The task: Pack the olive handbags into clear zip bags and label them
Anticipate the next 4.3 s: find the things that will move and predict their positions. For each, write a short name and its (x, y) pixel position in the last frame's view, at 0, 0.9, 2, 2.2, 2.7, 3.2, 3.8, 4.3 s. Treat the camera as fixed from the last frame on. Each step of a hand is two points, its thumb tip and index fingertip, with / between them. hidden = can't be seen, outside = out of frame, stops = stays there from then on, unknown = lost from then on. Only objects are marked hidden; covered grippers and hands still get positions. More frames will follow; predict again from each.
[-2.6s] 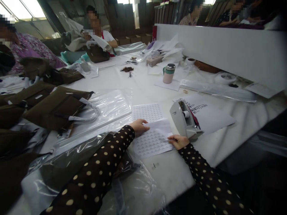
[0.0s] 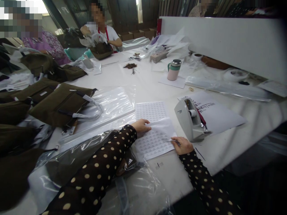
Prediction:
olive handbag in clear zip bag: (81, 162) (81, 162) (81, 162) (81, 162) (81, 162) (81, 162) (81, 162) (79, 187)
small white sticker label: hidden hidden hidden hidden (170, 150) (159, 161) (89, 173) (27, 184)
left hand: (150, 129)/(150, 126) (150, 127)/(150, 125) (174, 149)/(170, 148) (172, 149)/(169, 150) (171, 150)/(170, 153) (158, 156)/(158, 160) outside outside/(22, 201)
right hand: (173, 140)/(172, 139) (176, 146)/(177, 137) (173, 146)/(175, 138) (171, 147)/(173, 139) (173, 149)/(174, 141) (162, 164)/(162, 158) (29, 201)/(54, 185) (32, 171)/(49, 173)

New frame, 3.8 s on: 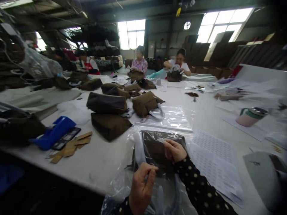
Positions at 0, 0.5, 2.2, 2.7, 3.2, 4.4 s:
olive handbag in clear zip bag: (159, 156) (158, 156) (155, 162) (162, 174) (162, 167) (158, 145)
small white sticker label: (175, 151) (143, 134) hidden hidden hidden hidden
left hand: (153, 172)/(158, 171) (139, 142)/(141, 140) (64, 177)/(93, 153) (114, 152)/(119, 129) (116, 105)/(119, 109) (135, 165)/(136, 164)
right hand: (163, 142)/(162, 143) (146, 129)/(146, 136) (155, 119)/(157, 122) unknown

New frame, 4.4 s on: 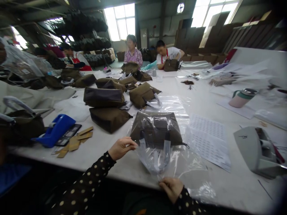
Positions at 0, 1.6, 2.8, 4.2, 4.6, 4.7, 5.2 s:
olive handbag in clear zip bag: (157, 131) (158, 131) (157, 132) (161, 134) (161, 141) (161, 142) (162, 143)
left hand: (137, 147)/(138, 147) (157, 145)/(154, 135) (154, 145)/(153, 136) (166, 195)/(172, 189) (137, 175)/(140, 179) (136, 173)/(138, 176) (160, 162)/(159, 150)
right hand: (161, 182)/(159, 188) (281, 174)/(282, 181) (260, 165)/(264, 156) (199, 168)/(193, 168) (184, 168)/(185, 168) (182, 166)/(183, 164) (184, 159)/(188, 155)

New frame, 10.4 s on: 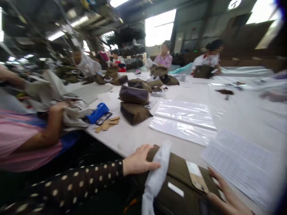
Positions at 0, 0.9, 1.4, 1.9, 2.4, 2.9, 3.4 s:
olive handbag with wrapped handles: (177, 182) (178, 150) (177, 147) (180, 140) stops
clear zip bag: (182, 130) (182, 130) (182, 130) (182, 130) (178, 124) (179, 127) (179, 127)
left hand: (160, 168)/(156, 149) (174, 154)/(180, 142) (174, 150)/(181, 139) (163, 118)/(166, 115) (167, 128)/(168, 126) (166, 126)/(165, 125) (168, 118)/(166, 121)

